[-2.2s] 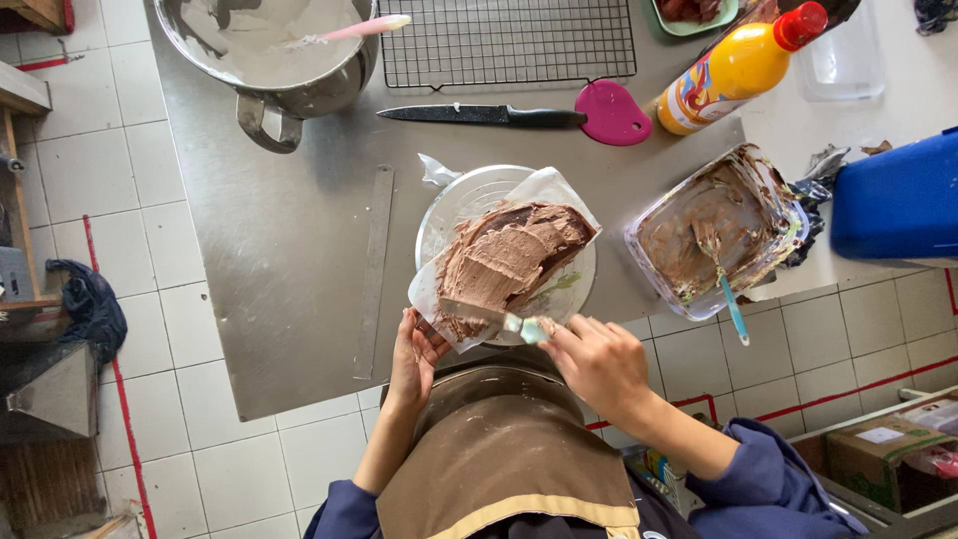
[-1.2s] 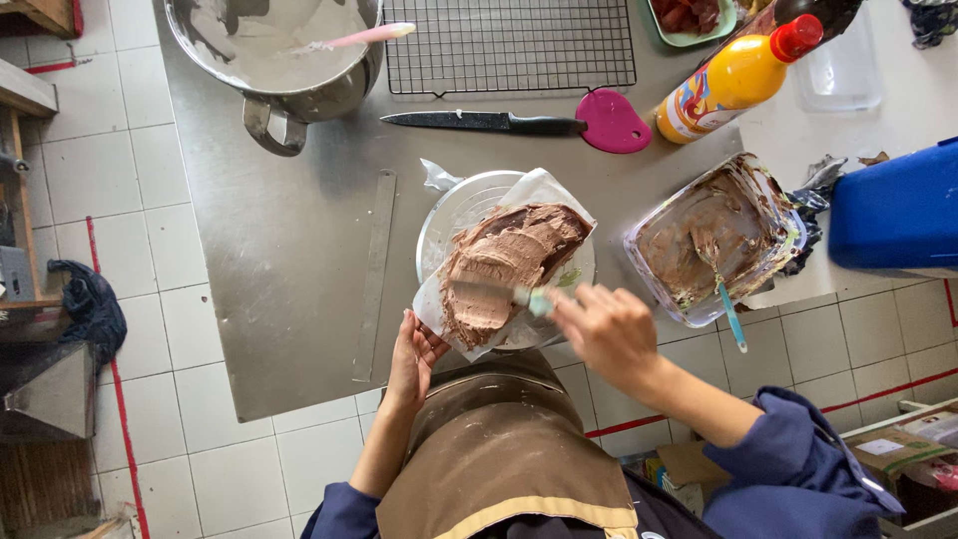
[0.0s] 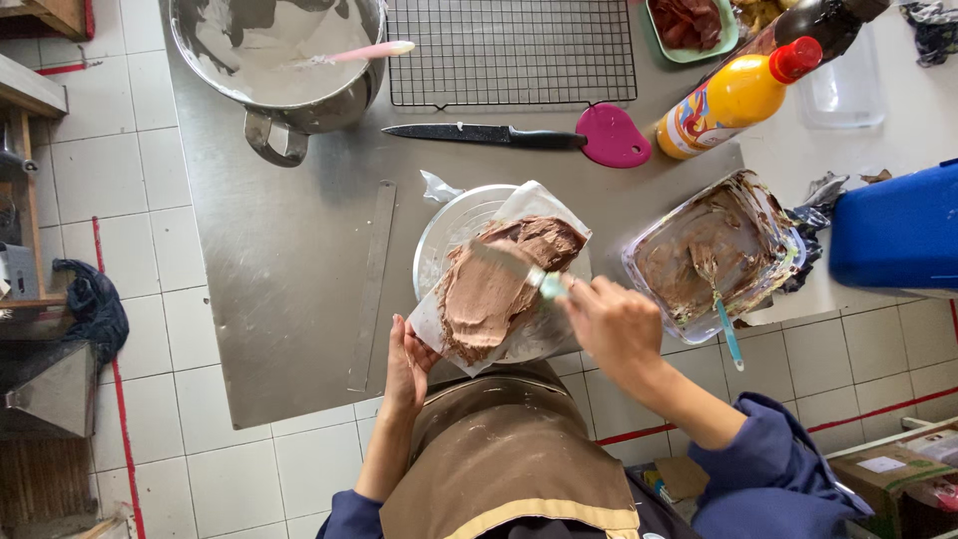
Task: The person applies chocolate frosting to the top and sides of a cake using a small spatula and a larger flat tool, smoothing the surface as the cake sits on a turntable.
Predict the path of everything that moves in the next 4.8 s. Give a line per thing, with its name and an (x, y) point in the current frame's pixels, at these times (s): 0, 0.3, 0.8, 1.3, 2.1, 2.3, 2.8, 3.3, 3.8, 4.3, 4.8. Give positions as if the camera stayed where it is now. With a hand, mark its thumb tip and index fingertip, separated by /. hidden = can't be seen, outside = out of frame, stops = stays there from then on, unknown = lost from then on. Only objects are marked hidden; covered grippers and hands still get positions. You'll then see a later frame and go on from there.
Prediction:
small offset spatula with light blue handle: (536, 275) (534, 267) (530, 284) (546, 265) (580, 247) (562, 269) (561, 256) (509, 343) (537, 311) (594, 259) (575, 280)
left hand: (395, 317)/(430, 305) (395, 320)/(432, 310) (398, 322)/(436, 319) (410, 327)/(441, 332) (419, 330)/(452, 328) (418, 329)/(451, 327) (412, 327)/(442, 318) (393, 310)/(423, 294) (376, 314)/(412, 292) (375, 321)/(410, 296) (376, 318)/(418, 293)
right hand: (567, 299)/(568, 277) (557, 291)/(568, 273) (551, 310)/(558, 293) (574, 289)/(586, 278) (599, 275)/(616, 279) (582, 298)/(594, 293) (577, 283)/(590, 277) (542, 350)/(553, 340) (563, 339)/(568, 322) (615, 284)/(628, 283) (596, 309)/(611, 303)

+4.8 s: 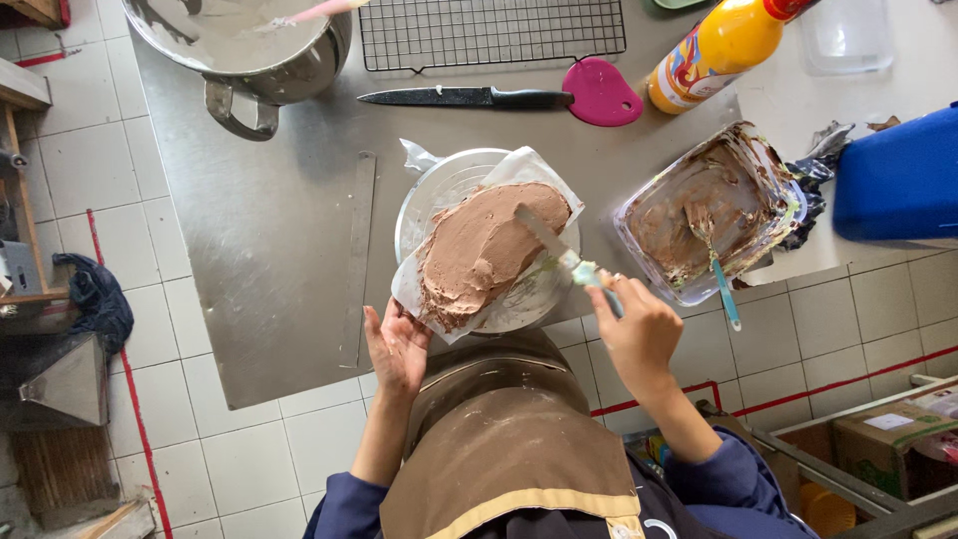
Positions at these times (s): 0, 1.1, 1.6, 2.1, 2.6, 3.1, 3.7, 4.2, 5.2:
small offset spatula with light blue handle: (569, 259) (537, 283) (521, 268) (494, 285) (480, 255) (477, 266) (483, 246) (539, 232) (564, 264)
left hand: (364, 306)/(407, 277) (378, 311)/(418, 284) (373, 308)/(414, 282) (358, 282)/(401, 256) (351, 280)/(397, 256) (348, 278)/(397, 257) (357, 291)/(401, 268) (390, 310)/(440, 298) (389, 299)/(434, 288)
right hand: (591, 289)/(606, 283) (553, 319)/(564, 302) (551, 288)/(569, 283) (532, 290)/(531, 270) (515, 258)/(520, 240) (510, 273)/(521, 258) (515, 264)/(521, 248) (563, 258)/(577, 244) (591, 294)/(602, 286)

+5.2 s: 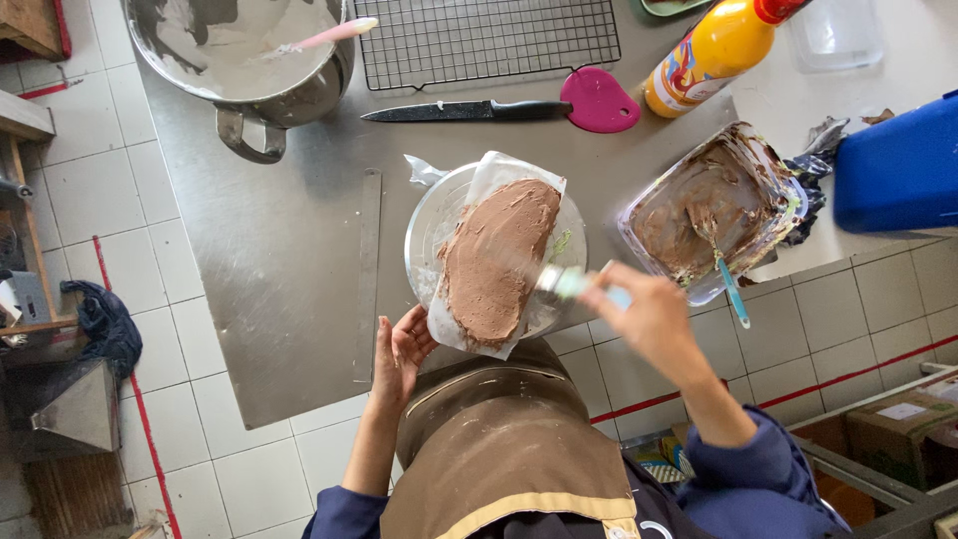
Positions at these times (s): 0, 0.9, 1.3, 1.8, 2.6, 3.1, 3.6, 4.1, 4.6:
small offset spatula with light blue handle: (549, 277) (524, 274) (547, 233) (560, 251) (546, 287) (548, 273) (546, 224) (512, 312) (491, 351)
left hand: (380, 318)/(427, 305) (367, 319)/(415, 294) (364, 319)/(413, 293) (364, 319)/(414, 292) (364, 317)/(413, 288) (374, 317)/(412, 285) (381, 320)/(422, 292) (375, 325)/(415, 294) (368, 320)/(406, 286)
right hand: (577, 305)/(588, 297) (554, 286)/(572, 284) (571, 247)/(590, 241) (578, 279)/(589, 271) (586, 302)/(595, 292) (574, 303)/(588, 294) (562, 256)/(582, 248) (544, 333)/(557, 321) (529, 352)/(539, 341)

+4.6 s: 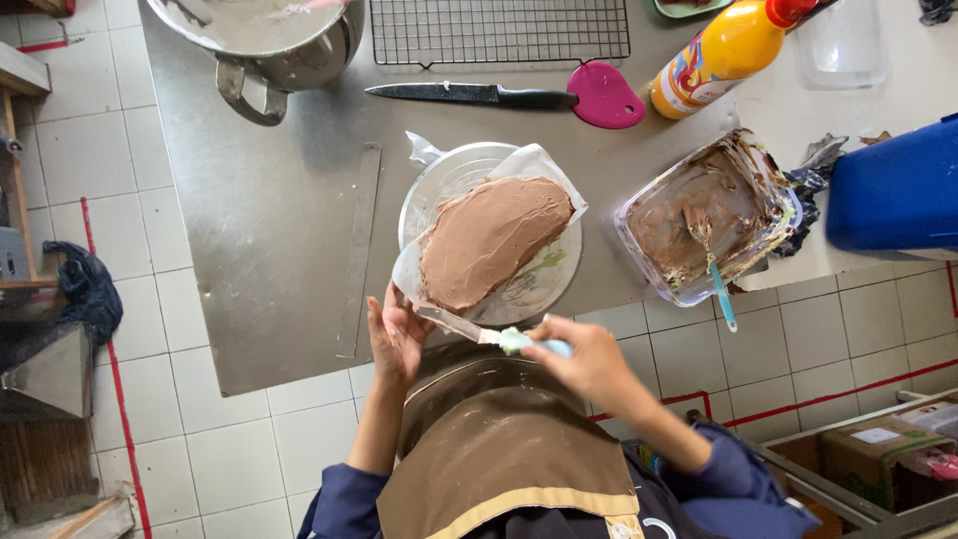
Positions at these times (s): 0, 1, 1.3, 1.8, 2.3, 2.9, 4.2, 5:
small offset spatula with light blue handle: (491, 337) (369, 169) (365, 159) (376, 180) (389, 212) (441, 235) (493, 223) (491, 270)
chocolate frosted half cake on parchment: (491, 240) (485, 180) (483, 178) (475, 180) (474, 177) (471, 182) (473, 213) (472, 223)
round metal cake turntable: (489, 234) (488, 208) (486, 204) (481, 202) (481, 200) (483, 199) (469, 226) (466, 239)
left hand: (366, 297)/(405, 267) (384, 224)/(403, 217) (388, 205)/(400, 200) (381, 193)/(392, 192) (378, 184)/(390, 184) (380, 180)/(393, 179) (349, 252)/(401, 229) (334, 239)/(381, 213)
right hand: (530, 341)/(540, 330) (402, 204)/(399, 184) (410, 200)/(406, 177) (418, 210)/(416, 181) (442, 224)/(454, 205) (493, 253)/(505, 229) (535, 227)/(510, 209) (536, 271)/(512, 254)

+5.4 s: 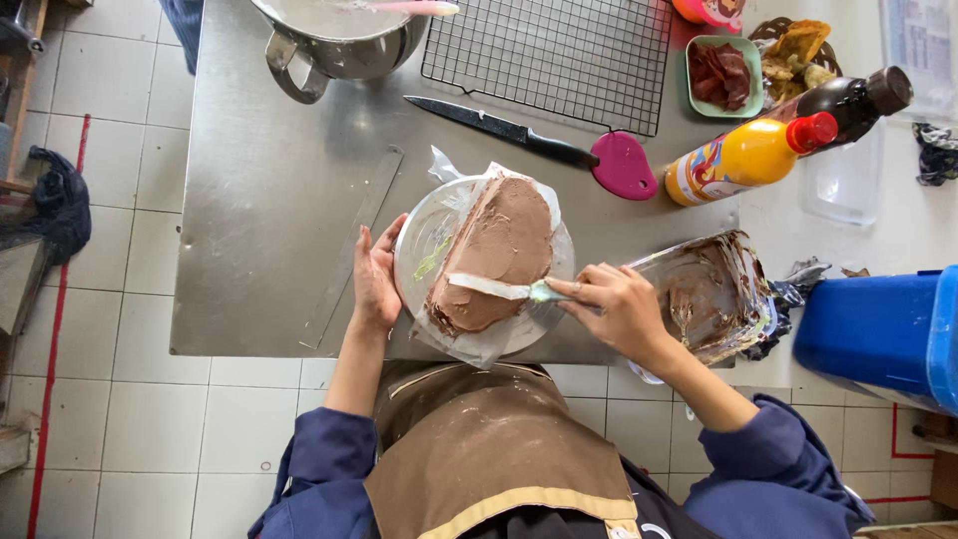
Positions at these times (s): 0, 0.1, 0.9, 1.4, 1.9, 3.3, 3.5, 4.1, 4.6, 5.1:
small offset spatula with light blue handle: (521, 292) (551, 232) (504, 307) (486, 306) (494, 283) (494, 225) (487, 232) (467, 263) (444, 276) hidden
chocolate frosted half cake on parchment: (494, 253) (491, 258) (503, 259) (508, 250) (511, 246) (518, 253) (518, 254) (513, 267) (516, 252) (521, 242)
round metal cake turntable: (484, 265) (484, 267) (490, 267) (497, 260) (500, 257) (511, 245) (512, 246) (510, 251) (505, 260) (504, 264)
left hand: (361, 227)/(407, 216) (360, 222)/(406, 212) (369, 265)/(419, 266) (373, 272)/(424, 260) (382, 282)/(428, 264) (414, 284)/(454, 272) (414, 284)/(455, 272) (414, 289)/(454, 281) (411, 295)/(449, 291) (407, 300)/(451, 290)
right hand: (571, 291)/(557, 268) (586, 259)/(576, 234) (543, 336)/(533, 305) (522, 334)/(513, 303) (534, 300)/(523, 273) (528, 203)/(537, 205) (523, 212)/(532, 211) (497, 240)/(503, 239) (482, 264)/(492, 261) (483, 289)/(488, 284)

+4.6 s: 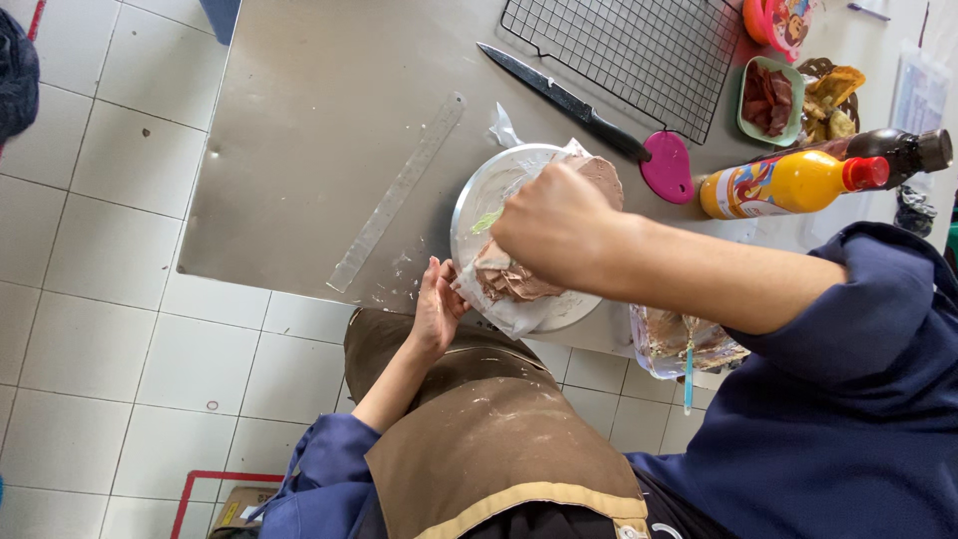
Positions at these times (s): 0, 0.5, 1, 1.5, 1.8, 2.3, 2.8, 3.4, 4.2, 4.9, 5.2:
small offset spatula with light blue handle: (494, 249) hidden hidden hidden hidden hidden hidden hidden (584, 164) (731, 212) (664, 317)
chocolate frosted half cake on parchment: (546, 232) (553, 223) (556, 216) (559, 217) (558, 218) (560, 220) (555, 221) (530, 260) (540, 252) (531, 240) (520, 235)
round metal cake turntable: (534, 238) (531, 242) (532, 240) (531, 239) (531, 238) (532, 240) (529, 242) (524, 249) (526, 254) (518, 245) (508, 239)
left hand: (431, 259)/(469, 260) (427, 263)/(469, 259) (429, 268)/(471, 265) (430, 269)/(472, 269) (428, 270)/(468, 270) (428, 270)/(469, 272) (427, 272)/(468, 272) (422, 277)/(463, 284) (416, 276)/(459, 276) (408, 274)/(445, 290) (418, 276)/(456, 281)
right hand: (537, 242)/(548, 241) (536, 269)/(542, 265) (526, 289)/(530, 284) (529, 288)/(530, 282) (528, 290)/(530, 285) (528, 291)/(531, 285) (541, 279)/(546, 275) (556, 230)/(563, 232) (613, 155)/(623, 159) (752, 252)/(763, 237) (653, 353)/(665, 342)

